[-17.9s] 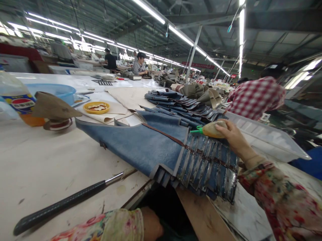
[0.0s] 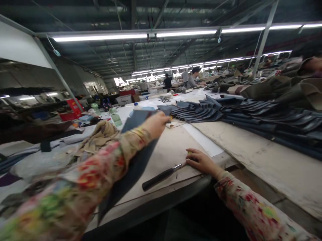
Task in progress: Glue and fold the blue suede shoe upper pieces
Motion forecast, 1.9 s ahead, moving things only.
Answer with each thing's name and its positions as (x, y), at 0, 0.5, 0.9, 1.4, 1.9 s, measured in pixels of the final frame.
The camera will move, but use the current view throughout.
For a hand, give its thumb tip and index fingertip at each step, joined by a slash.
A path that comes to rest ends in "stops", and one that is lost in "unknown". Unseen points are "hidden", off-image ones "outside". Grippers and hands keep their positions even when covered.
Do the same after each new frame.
blue suede shoe upper with brown stripe: hidden (157, 144) (160, 152) (173, 143) (280, 155)
right hand: (187, 161)/(186, 160) (191, 159)/(187, 154) (188, 160)/(179, 153) (191, 156)/(187, 152) (260, 176)/(248, 164)

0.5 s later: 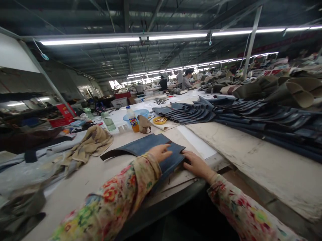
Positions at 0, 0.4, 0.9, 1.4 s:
blue suede shoe upper with brown stripe: (148, 149) (153, 156) (164, 147) (269, 157)
left hand: (168, 154)/(169, 147) (127, 152)/(124, 147) (144, 119)/(146, 116) (236, 130)/(241, 111)
right hand: (184, 163)/(180, 157) (180, 164)/(171, 157) (181, 161)/(177, 157) (251, 179)/(239, 166)

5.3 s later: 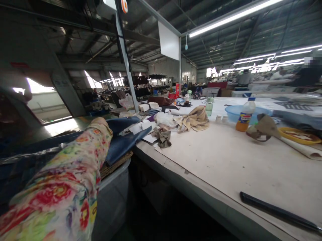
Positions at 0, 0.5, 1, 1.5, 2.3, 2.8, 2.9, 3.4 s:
blue suede shoe upper with brown stripe: hidden hidden hidden outside (289, 217) hidden hidden hidden

